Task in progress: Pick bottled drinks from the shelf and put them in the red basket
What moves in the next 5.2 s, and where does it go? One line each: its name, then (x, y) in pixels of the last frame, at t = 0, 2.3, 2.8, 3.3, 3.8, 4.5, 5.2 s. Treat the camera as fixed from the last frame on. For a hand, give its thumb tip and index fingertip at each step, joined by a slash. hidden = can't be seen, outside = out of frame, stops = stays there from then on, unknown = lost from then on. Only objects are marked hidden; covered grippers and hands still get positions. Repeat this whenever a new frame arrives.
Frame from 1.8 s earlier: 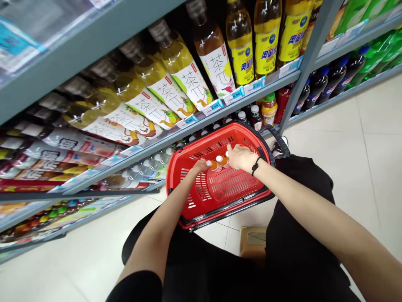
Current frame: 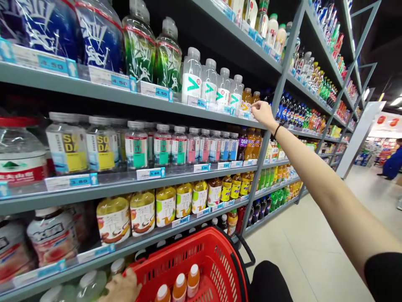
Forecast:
orange drink bottle with white label: hidden hidden hidden (196, 250) (193, 254) (198, 257) (200, 264)

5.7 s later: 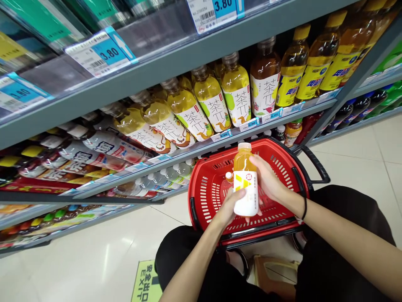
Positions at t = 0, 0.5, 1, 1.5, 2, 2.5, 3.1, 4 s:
orange drink bottle with white label: (245, 181) (247, 187) (242, 185) (248, 174) (248, 175) (246, 176) (249, 175) (264, 176)
left hand: (245, 190)/(257, 185) (237, 183)/(262, 193) (229, 176)/(254, 195) (245, 190)/(238, 176) (231, 177)/(244, 182) (228, 177)/(245, 178) (233, 175)/(242, 175) (245, 192)/(236, 198)
right hand: (248, 157)/(243, 160) (249, 157)/(250, 161) (251, 161)/(251, 166) (266, 144)/(262, 151) (268, 140)/(261, 151) (258, 144)/(259, 154) (257, 147)/(258, 156) (263, 176)/(270, 171)

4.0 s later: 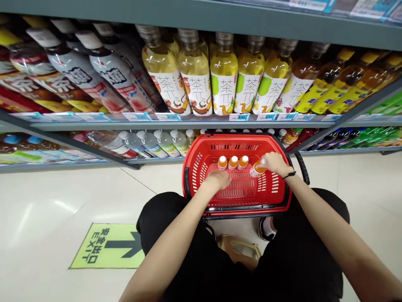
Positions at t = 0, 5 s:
left hand: (242, 174)/(231, 178) (255, 161)/(247, 172)

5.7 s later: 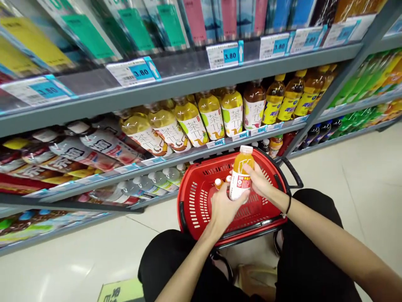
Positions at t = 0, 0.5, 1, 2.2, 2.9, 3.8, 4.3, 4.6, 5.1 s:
orange drink bottle with white label: (241, 174) (242, 185) (239, 181) (241, 182) (234, 180) (231, 183) (233, 180) (231, 184) (214, 179)
left hand: (247, 192)/(237, 187) (254, 207)/(246, 197) (247, 201)/(235, 188) (235, 196)/(224, 181) (242, 202)/(235, 193) (231, 193)/(244, 192) (232, 194)/(233, 177) (236, 188)/(226, 176) (196, 172)/(207, 171)
right hand: (240, 165)/(239, 163) (242, 171)/(233, 170) (233, 178)/(233, 174) (238, 199)/(229, 177) (232, 189)/(229, 179) (233, 171)/(231, 180) (228, 191)/(233, 170) (229, 195)/(231, 174) (233, 176)/(213, 198)

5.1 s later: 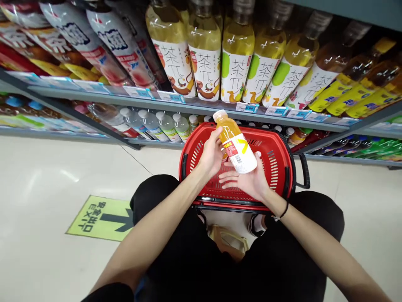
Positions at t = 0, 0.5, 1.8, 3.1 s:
orange drink bottle with white label: (236, 143) (223, 146) (229, 146) (205, 154)
left hand: (222, 127)/(230, 133) (193, 120)/(227, 120) (213, 121)/(227, 121) (214, 159)/(214, 153)
right hand: (257, 149)/(225, 163) (234, 173)/(239, 154) (255, 154)/(233, 161) (252, 143)/(254, 137)

